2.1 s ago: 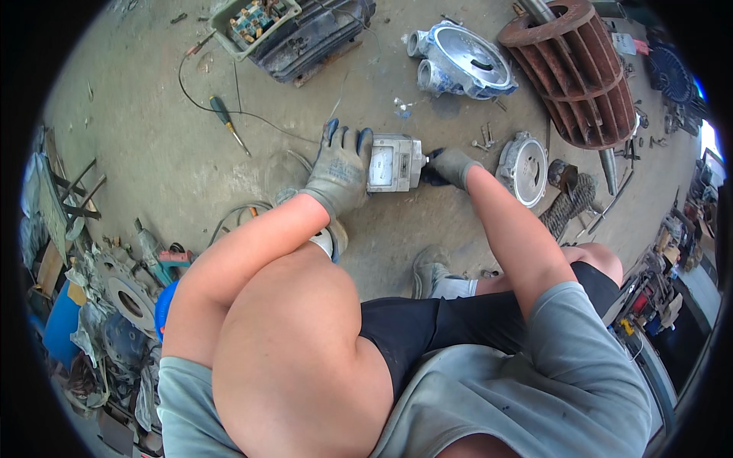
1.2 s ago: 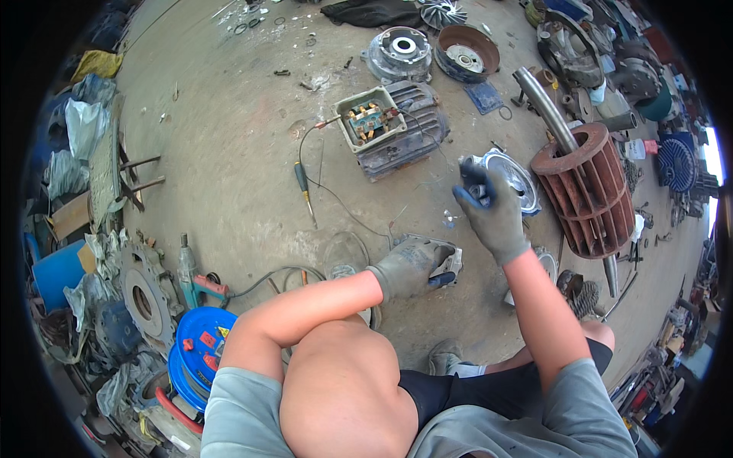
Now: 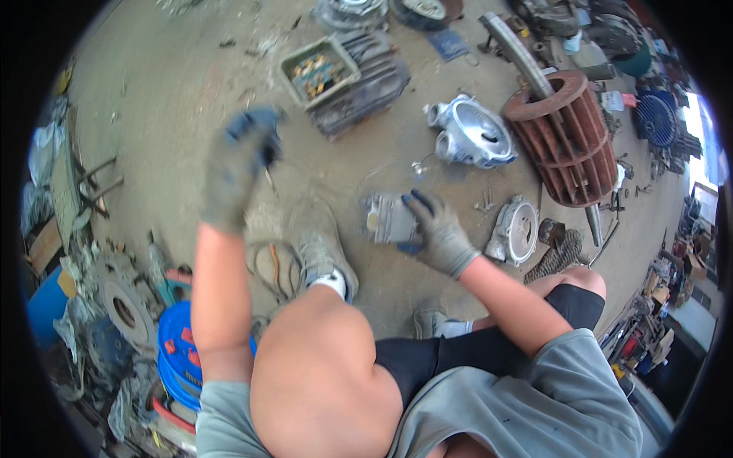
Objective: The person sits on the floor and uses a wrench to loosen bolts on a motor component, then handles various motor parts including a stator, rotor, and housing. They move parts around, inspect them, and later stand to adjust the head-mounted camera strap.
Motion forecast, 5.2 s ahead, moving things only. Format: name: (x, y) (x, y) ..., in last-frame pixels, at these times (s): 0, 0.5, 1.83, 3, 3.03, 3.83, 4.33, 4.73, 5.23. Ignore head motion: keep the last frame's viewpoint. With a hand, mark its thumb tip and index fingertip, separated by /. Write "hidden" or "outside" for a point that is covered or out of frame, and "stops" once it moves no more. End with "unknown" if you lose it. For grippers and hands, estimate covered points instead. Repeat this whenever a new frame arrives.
grey insulation tester (megohmmeter): (392, 219) (402, 220) outside outside stops
test lead with red clip: (300, 183) (326, 211) hidden hidden hidden hidden hidden hidden hidden
green and yellow screwdriver: (269, 179) (269, 179) (269, 179) (269, 179) (269, 179) (269, 179) (263, 164) (259, 152) (273, 146)
left hand: (275, 120)/(285, 121) (409, 224)/(403, 186) (224, 111)/(232, 108) (256, 169)/(248, 154) (261, 165)/(251, 149) (235, 115)/(223, 92) (255, 82)/(246, 72) (285, 158)/(251, 152) (283, 156)/(278, 152)
right hand: (405, 242)/(406, 199) (403, 247)/(401, 208) outside (444, 38)/(452, 45) (439, 54)/(448, 62) (514, 94)/(510, 135) (353, 88)/(354, 74) (347, 90)/(353, 76) (360, 88)/(355, 79)

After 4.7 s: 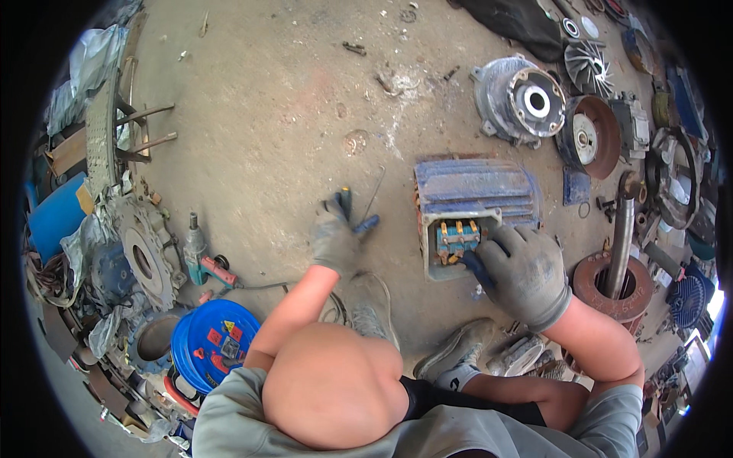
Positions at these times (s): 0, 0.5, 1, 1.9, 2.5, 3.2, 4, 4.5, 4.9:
blue motor stator housing with open terminal box: (475, 208) (474, 208) (473, 211) (481, 232) stops
green and yellow screwdriver: (346, 204) (363, 199) (272, 178) (258, 203) stops
left hand: (369, 218)/(336, 192) (367, 208)/(363, 199) (274, 180)/(264, 171) (365, 165)/(359, 146) (275, 166)/(267, 167) unknown
right hand: (476, 263)/(490, 257) (488, 267)/(489, 258) (488, 265)/(489, 253) (579, 345)/(606, 293) (539, 372)/(561, 315) unknown

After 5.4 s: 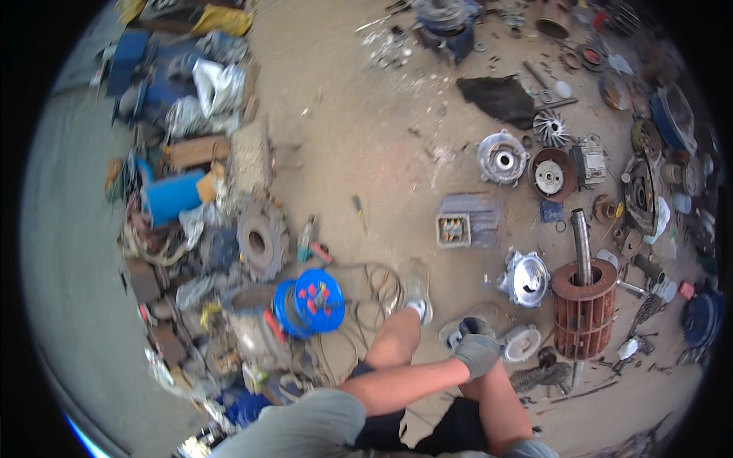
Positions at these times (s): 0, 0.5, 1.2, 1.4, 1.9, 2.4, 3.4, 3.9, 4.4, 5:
left hand: (488, 355)/(482, 343) outside (456, 442)/(465, 426) (474, 414)/(485, 393) (567, 440)/(558, 443) outside outside outside outside outside
right hand: (464, 320)/(472, 318) (479, 397)/(506, 349) outside outside outside outside (289, 381)/(291, 379) outside outside outside

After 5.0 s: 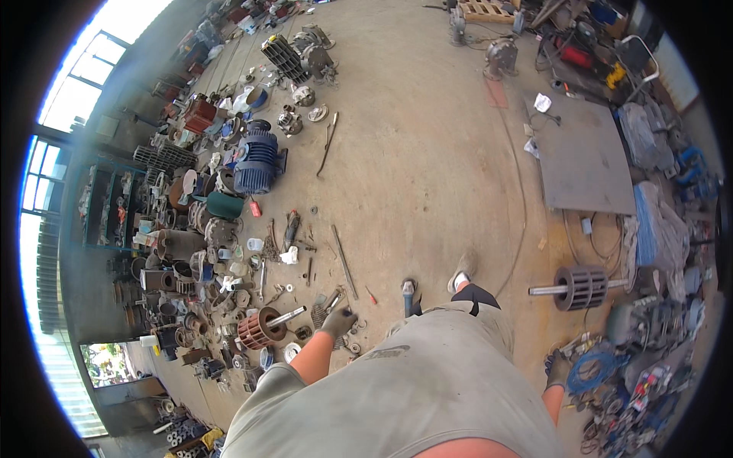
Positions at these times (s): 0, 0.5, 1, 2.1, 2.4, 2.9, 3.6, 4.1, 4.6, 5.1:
left hand: (355, 319)/(349, 320) (378, 295)/(380, 306) (342, 87)/(343, 95) outside outside outside outside outside outside (267, 9)/(270, 12)
right hand: (555, 348)/(551, 350) (533, 117)/(534, 120) (499, 87)/(502, 89) outside outside outside outside outside outside outside/(263, 2)

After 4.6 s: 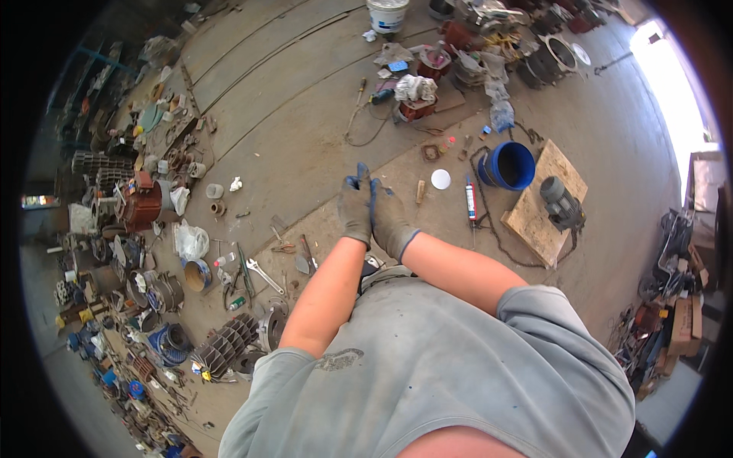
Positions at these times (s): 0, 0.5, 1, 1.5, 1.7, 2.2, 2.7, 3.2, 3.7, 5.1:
left hand: (365, 166)/(364, 190) (313, 181)/(312, 191) (245, 116)/(251, 135) (267, 49)/(278, 51) (252, 32)/(266, 27) (186, 55)/(196, 57) (174, 41)/(176, 48) (166, 47)/(162, 52) (154, 81)/(154, 88) outside
right hand: (375, 181)/(362, 191) (319, 175)/(300, 190) (269, 105)/(261, 112) (259, 78)/(258, 80) (258, 52)/(256, 56) (192, 58)/(192, 60) (185, 46)/(188, 50) (159, 45)/(158, 52) (168, 18)/(172, 21) outside

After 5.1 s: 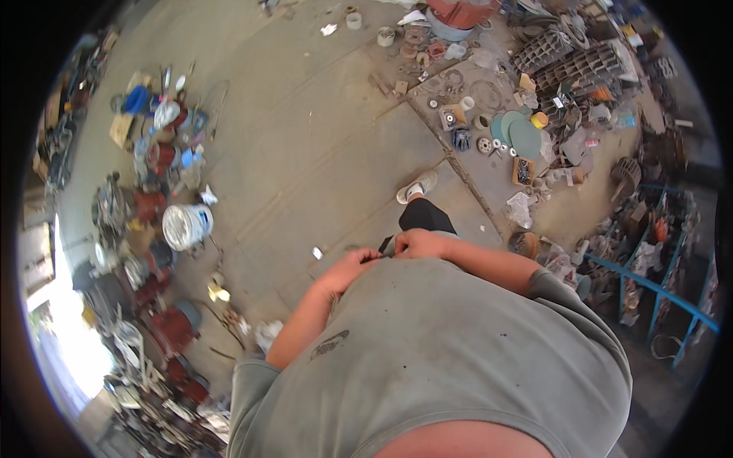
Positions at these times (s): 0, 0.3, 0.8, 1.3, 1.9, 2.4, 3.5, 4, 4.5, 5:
left hand: (383, 255)/(384, 256) (371, 269)/(372, 266) (304, 321)/(322, 312) (353, 457)/(362, 445) (307, 449)/(324, 433) (319, 300)/(341, 306) (394, 370)/(398, 365) (456, 385)/(441, 363) (457, 384)/(448, 370) (439, 388)/(441, 371)
right hand: (396, 258)/(399, 253) (384, 271)/(385, 272) (457, 158)/(458, 159) (610, 181)/(601, 190) (579, 68)/(558, 78) (367, 266)/(375, 268) (354, 307)/(367, 294) (348, 325)/(357, 312) (361, 325)/(368, 315) (351, 332)/(358, 317)

